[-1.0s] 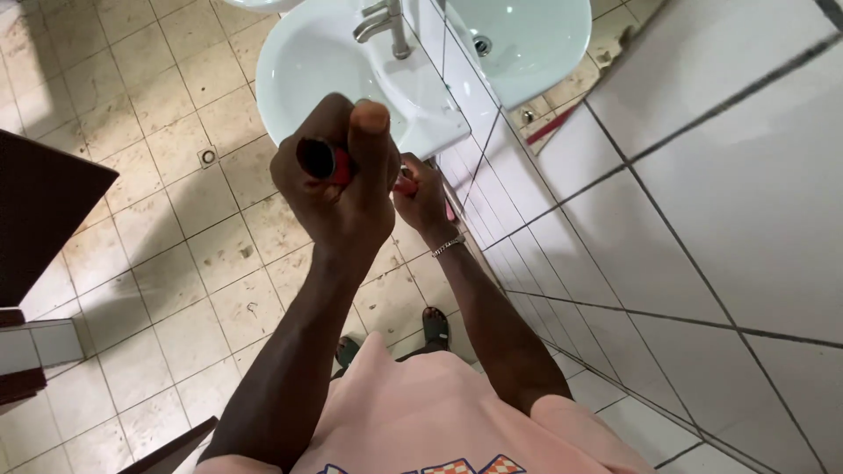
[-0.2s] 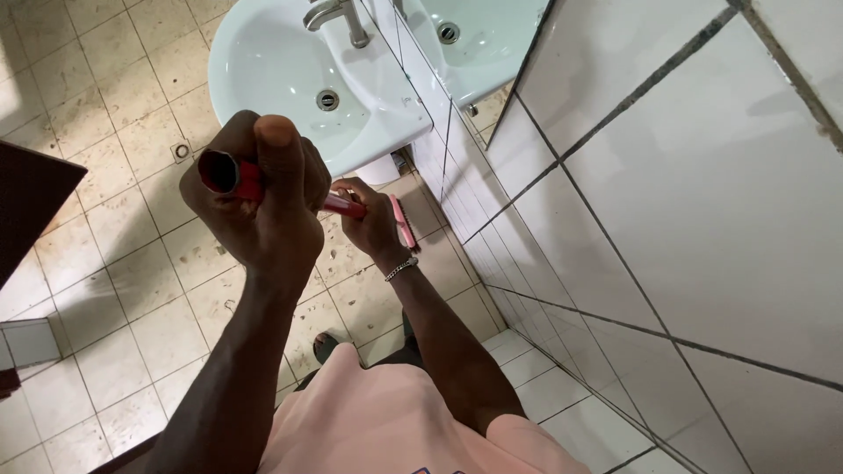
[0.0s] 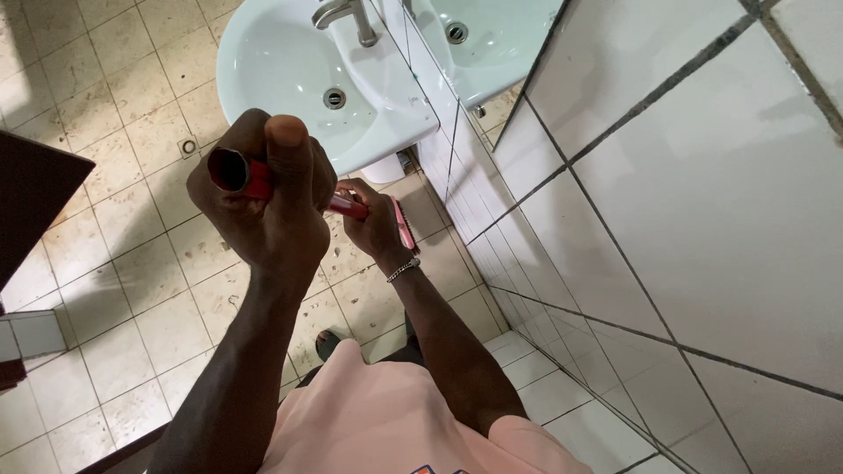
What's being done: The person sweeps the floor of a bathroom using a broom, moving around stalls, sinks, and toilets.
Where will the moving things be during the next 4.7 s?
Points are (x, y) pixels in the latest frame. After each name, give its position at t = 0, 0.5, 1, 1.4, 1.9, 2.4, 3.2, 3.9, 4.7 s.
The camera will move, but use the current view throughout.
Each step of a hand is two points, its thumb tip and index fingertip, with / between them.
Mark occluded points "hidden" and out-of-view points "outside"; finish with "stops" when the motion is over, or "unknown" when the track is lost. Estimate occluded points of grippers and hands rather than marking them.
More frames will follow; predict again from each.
red-handled broom: (349, 207) (379, 189) (390, 184) (426, 214) (413, 201) (371, 172) (268, 246) (199, 265) (72, 275)
left hand: (286, 129)/(289, 195) (334, 108)/(317, 181) (482, 182)/(415, 213) (525, 307)/(492, 310) (477, 236)/(439, 246) (362, 153)/(343, 199) (25, 146)/(104, 202) outside/(32, 229) outside
right hand: (340, 196)/(336, 189) (370, 174)/(365, 166) (375, 151)/(352, 140) (407, 179)/(390, 165) (400, 177)/(390, 170) (379, 176)/(363, 162) (315, 229)/(312, 227) (239, 252)/(254, 248) (153, 242)/(168, 236)

